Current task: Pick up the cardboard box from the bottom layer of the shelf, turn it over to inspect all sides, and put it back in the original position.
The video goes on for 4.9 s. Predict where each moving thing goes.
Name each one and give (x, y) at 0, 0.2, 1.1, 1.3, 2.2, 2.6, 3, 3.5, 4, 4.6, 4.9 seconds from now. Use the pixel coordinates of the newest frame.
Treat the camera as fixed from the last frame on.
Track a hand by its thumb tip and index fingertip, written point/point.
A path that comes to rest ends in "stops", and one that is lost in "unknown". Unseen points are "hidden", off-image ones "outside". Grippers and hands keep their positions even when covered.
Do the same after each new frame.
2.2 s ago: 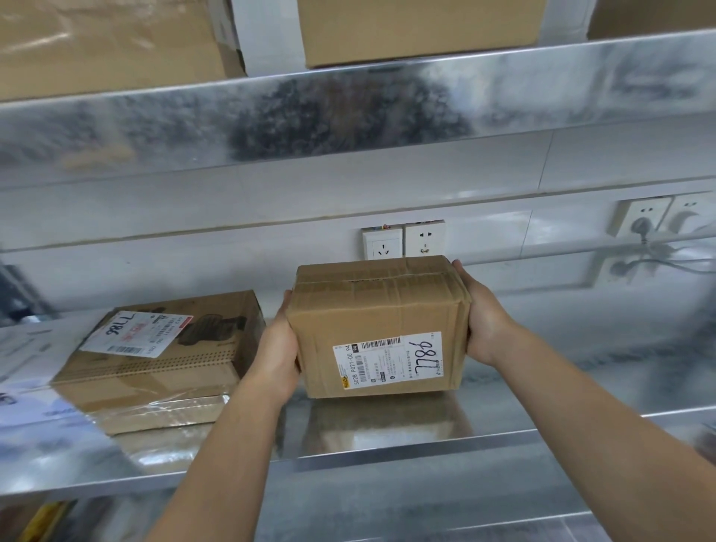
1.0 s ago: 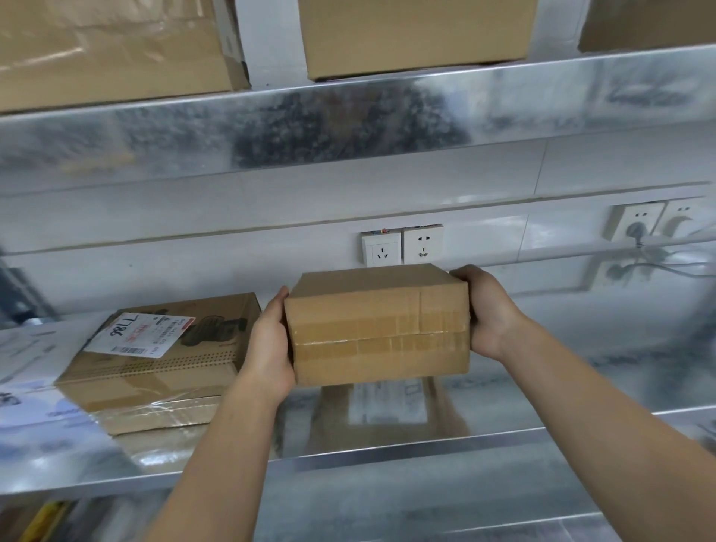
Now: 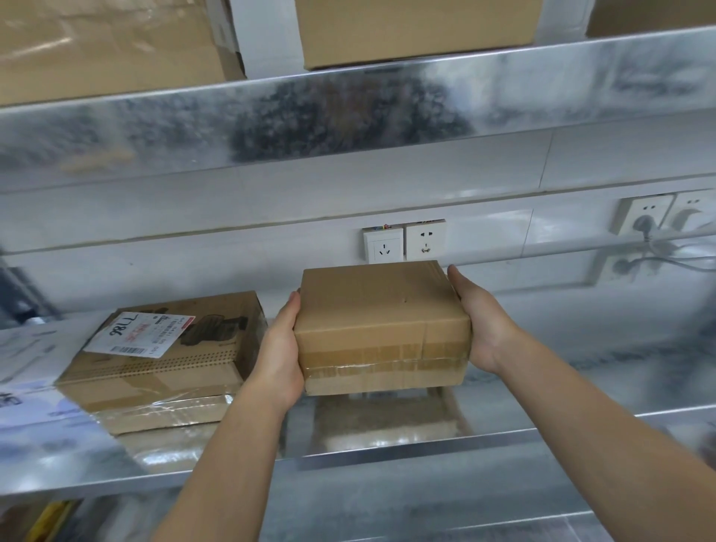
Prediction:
small taped brown cardboard box with white label: (383, 327) (380, 328) (375, 306) (379, 306) (362, 316) (384, 338) (376, 336) (363, 303) (359, 323) (375, 322) (373, 322)
left hand: (299, 290)/(325, 293) (294, 285)/(324, 289) (318, 268)/(369, 283) (314, 261)/(373, 277) (323, 290)/(356, 311) (333, 294)/(347, 290) (330, 288)/(346, 286) (304, 270)/(332, 278) (299, 274)/(339, 276) (304, 274)/(326, 268) (324, 293)/(333, 276)
right hand: (448, 266)/(419, 285) (438, 277)/(419, 287) (424, 281)/(386, 308) (423, 285)/(386, 310) (407, 298)/(397, 276) (426, 270)/(400, 281) (418, 265)/(394, 276) (404, 289)/(395, 244) (415, 259)/(401, 259) (424, 248)/(411, 270) (404, 258)/(407, 257)

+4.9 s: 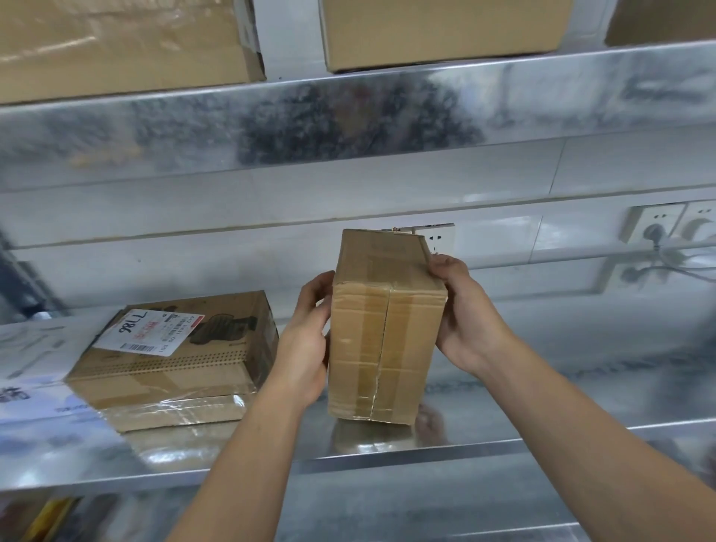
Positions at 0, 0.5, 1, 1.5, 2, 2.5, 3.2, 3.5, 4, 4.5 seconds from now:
small taped brown cardboard box with white label: (385, 325) (397, 315) (404, 309) (385, 319) (392, 333) (390, 338) (391, 338) (392, 339) (390, 338) (398, 323)
left hand: (336, 295)/(345, 278) (342, 298)/(340, 296) (345, 311)/(350, 323) (328, 311)/(328, 302) (341, 307)/(342, 310) (349, 310)/(345, 318) (347, 314)/(349, 318) (347, 315)/(351, 318) (348, 315)/(352, 325) (335, 290)/(342, 299)
right hand: (419, 262)/(420, 260) (450, 271)/(441, 259) (474, 278)/(463, 262) (462, 319)/(440, 295) (427, 294)/(418, 312) (420, 305)/(419, 320) (423, 312)/(418, 324) (422, 311)/(418, 324) (421, 310)/(421, 325) (450, 265)/(434, 290)

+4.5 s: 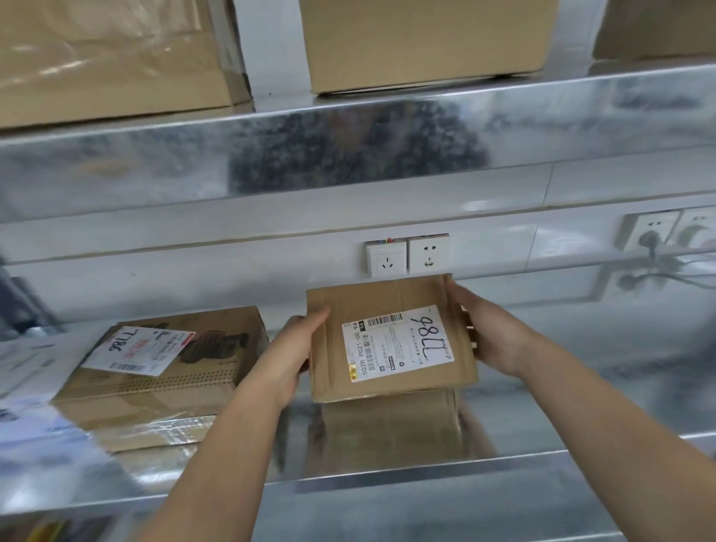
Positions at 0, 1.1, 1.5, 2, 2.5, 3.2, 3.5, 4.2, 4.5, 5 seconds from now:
small taped brown cardboard box with white label: (390, 338) (385, 344) (385, 348) (386, 348) (385, 349) (385, 349) (385, 350) (386, 351) (385, 326) (392, 353)
left hand: (326, 305)/(334, 314) (324, 299)/(319, 301) (329, 313)/(335, 307) (327, 315)/(336, 311) (326, 318)/(336, 310) (326, 315)/(333, 311) (327, 311)/(329, 305) (324, 300)/(332, 316) (302, 283)/(313, 295) (296, 296)/(319, 312)
right hand: (442, 279)/(427, 304) (424, 290)/(425, 282) (423, 302)/(420, 294) (422, 308)/(419, 300) (424, 312)/(420, 302) (423, 307)/(421, 299) (423, 304)/(417, 305) (440, 285)/(432, 320) (469, 266)/(441, 293) (451, 285)/(436, 299)

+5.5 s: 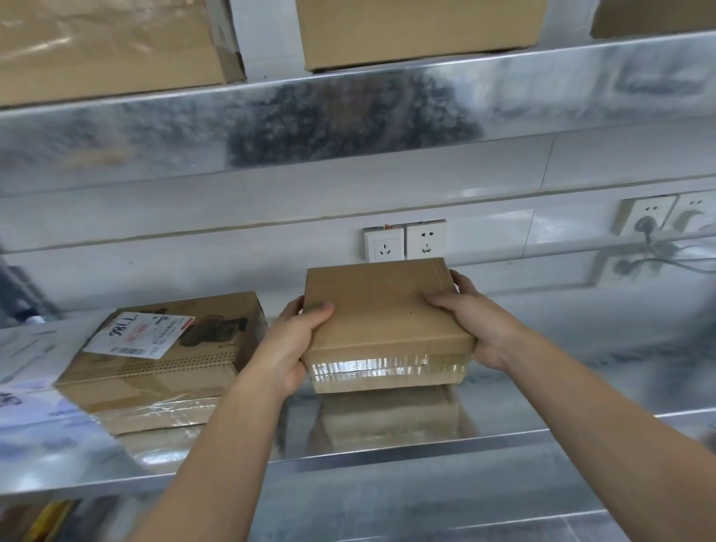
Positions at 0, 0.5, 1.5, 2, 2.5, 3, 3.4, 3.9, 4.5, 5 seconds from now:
small taped brown cardboard box with white label: (386, 325) (384, 333) (381, 339) (381, 339) (380, 339) (380, 340) (385, 334) (372, 315) (366, 318) (377, 316)
left hand: (335, 306)/(326, 296) (338, 318)/(336, 311) (334, 326)/(333, 318) (334, 325)/(333, 317) (334, 324)/(335, 318) (330, 316)/(335, 320) (301, 321)/(325, 329) (298, 303)/(318, 303) (314, 278)/(331, 279) (343, 278)/(330, 250)
right hand: (419, 291)/(431, 271) (412, 302)/(419, 293) (410, 311)/(412, 299) (409, 311)/(411, 300) (408, 309)/(409, 299) (407, 307)/(411, 299) (421, 308)/(419, 299) (425, 306)/(424, 283) (407, 315)/(397, 304) (413, 264)/(402, 282)

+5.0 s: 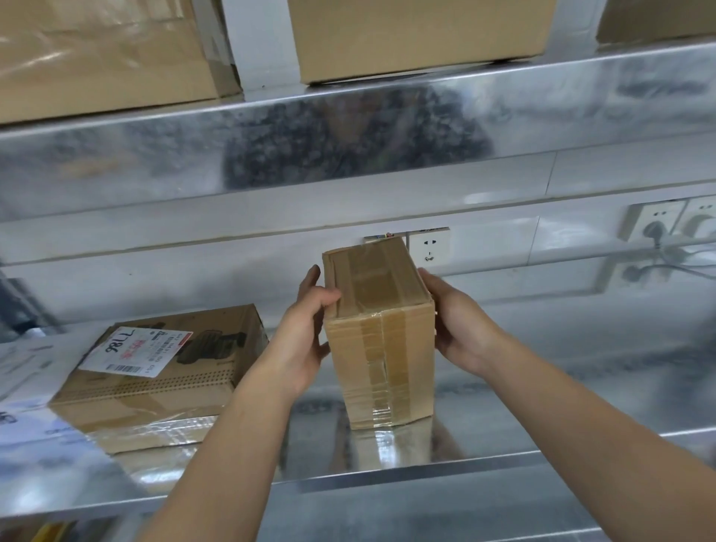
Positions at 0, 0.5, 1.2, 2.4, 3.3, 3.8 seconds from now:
left hand: (343, 294)/(330, 263) (357, 283)/(350, 253) (360, 296)/(356, 257) (361, 292)/(351, 254) (346, 283)/(359, 285) (334, 276)/(361, 285)
right hand: (415, 277)/(405, 296) (392, 278)/(401, 237) (393, 285)/(401, 238) (392, 285)/(401, 241) (406, 260)/(402, 269) (425, 265)/(405, 284)

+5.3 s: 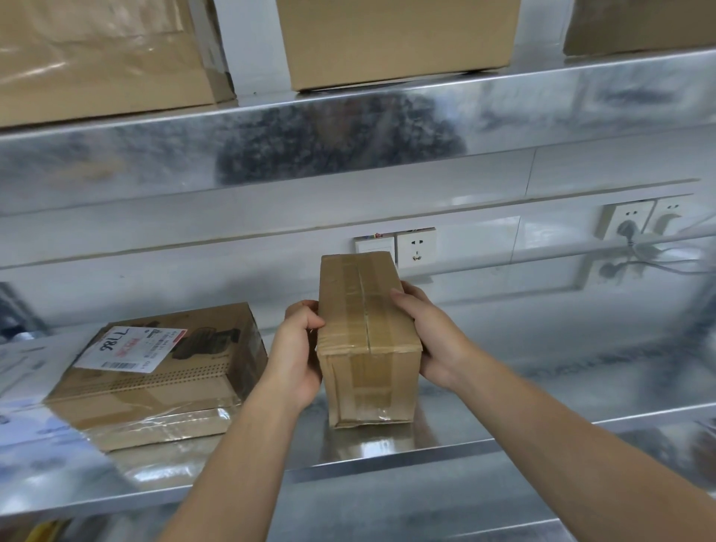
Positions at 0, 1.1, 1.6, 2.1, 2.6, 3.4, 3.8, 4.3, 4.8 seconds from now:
small taped brown cardboard box with white label: (368, 339) (370, 341) (370, 342) (372, 341) (371, 341) (370, 342) (371, 342) (365, 319) (361, 314)
left hand: (323, 324)/(330, 307) (348, 306)/(339, 300) (349, 313)/(353, 311) (352, 316)/(354, 311) (348, 321)/(354, 314) (349, 315)/(354, 312) (349, 312)/(357, 310) (346, 305)/(339, 288) (333, 310)/(327, 286)
right hand: (387, 290)/(383, 281) (371, 300)/(370, 303) (373, 305)/(371, 303) (376, 311)/(371, 305) (378, 313)/(369, 306) (375, 307)/(369, 305) (376, 299)/(373, 303) (374, 296)/(375, 276) (404, 267)/(389, 271)

